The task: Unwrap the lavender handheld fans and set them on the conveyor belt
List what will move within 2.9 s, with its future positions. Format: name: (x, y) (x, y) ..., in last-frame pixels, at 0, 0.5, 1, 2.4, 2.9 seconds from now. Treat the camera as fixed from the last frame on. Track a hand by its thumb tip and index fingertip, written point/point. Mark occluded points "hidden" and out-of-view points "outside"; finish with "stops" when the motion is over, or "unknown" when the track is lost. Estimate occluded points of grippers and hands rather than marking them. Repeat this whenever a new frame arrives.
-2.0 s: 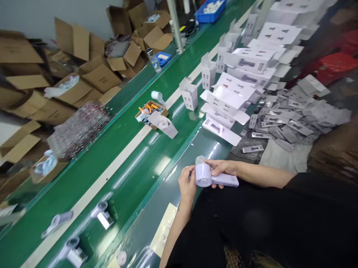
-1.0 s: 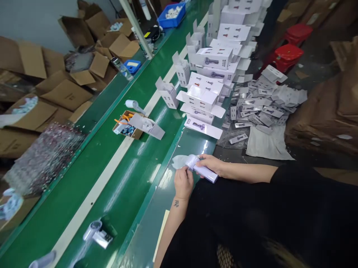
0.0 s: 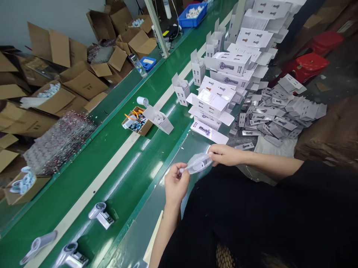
lavender handheld fan: (200, 162) (182, 169) (165, 175) (187, 159) hidden
clear bubble wrap sleeve: (198, 163) (182, 169) (166, 174) (185, 158) hidden
white printed fan box: (209, 132) (208, 132) (193, 150) (194, 164) (188, 160)
right hand: (208, 158)/(211, 159) (222, 149)/(214, 141) (191, 143)/(188, 144) (193, 172)/(182, 159) (197, 168)/(185, 155)

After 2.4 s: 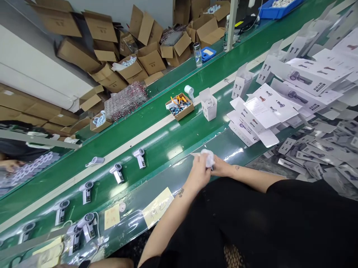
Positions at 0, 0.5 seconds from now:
left hand: (206, 164)/(206, 154) (208, 172)/(209, 162)

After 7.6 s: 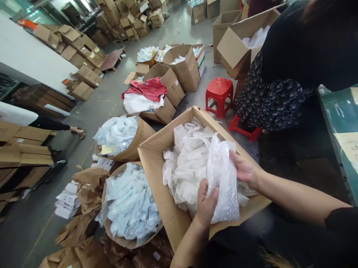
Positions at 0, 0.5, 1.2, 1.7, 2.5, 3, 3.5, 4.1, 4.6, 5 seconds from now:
bunch of bubble wrap sleeves: (223, 179) (269, 185) (220, 192) (268, 200) (269, 204) (269, 199) (269, 196) (277, 203) (262, 205) (272, 198)
left hand: (214, 188)/(217, 182) (181, 158)/(179, 157) (205, 193)/(205, 186) (203, 159)/(198, 154) (231, 193)/(236, 194) (206, 197)/(212, 203) (251, 238)/(248, 233) (193, 159)/(190, 162) (231, 199)/(231, 196) (230, 198)/(232, 191)
right hand: (227, 151)/(216, 154) (241, 162)/(236, 163) (235, 201)/(229, 200) (264, 197)/(243, 178) (274, 180)/(266, 179) unknown

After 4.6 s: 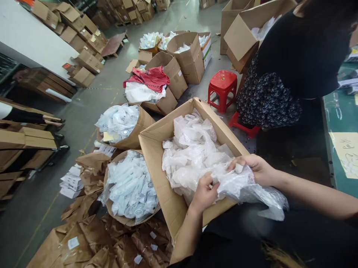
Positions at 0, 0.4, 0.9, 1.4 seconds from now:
bunch of bubble wrap sleeves: (249, 188) (258, 182) (262, 188) (275, 190)
left hand: (222, 183)/(223, 181) (222, 183)/(224, 177) (239, 194)/(246, 185) (189, 161)/(187, 154)
right hand: (237, 180)/(239, 176) (265, 167)/(266, 161) (261, 166)/(259, 163) (258, 167)/(245, 162)

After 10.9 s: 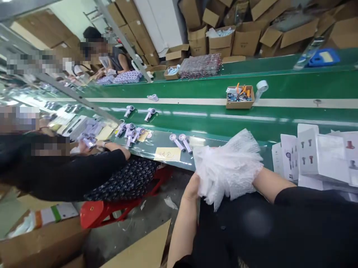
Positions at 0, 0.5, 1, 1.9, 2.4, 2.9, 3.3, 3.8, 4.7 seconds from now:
bunch of bubble wrap sleeves: (228, 167) (214, 148) (209, 145) (216, 147) (218, 141) stops
lavender handheld fan: (186, 143) (186, 143) (186, 143) (211, 140) stops
lavender handheld fan: (177, 142) (177, 142) (177, 142) (177, 142) (177, 142) (256, 150) (266, 178) (252, 168) (255, 172)
clear bubble wrap sleeve: hidden hidden hidden hidden hidden hidden (244, 143) (250, 146) (261, 144)
left hand: (197, 171)/(207, 166) (214, 152)/(205, 142) (201, 150)/(200, 145) (207, 142)/(211, 144) (182, 141)/(178, 143) (248, 150)/(246, 153) (243, 161)/(240, 156) (249, 151)/(247, 155) (246, 152)/(250, 152)

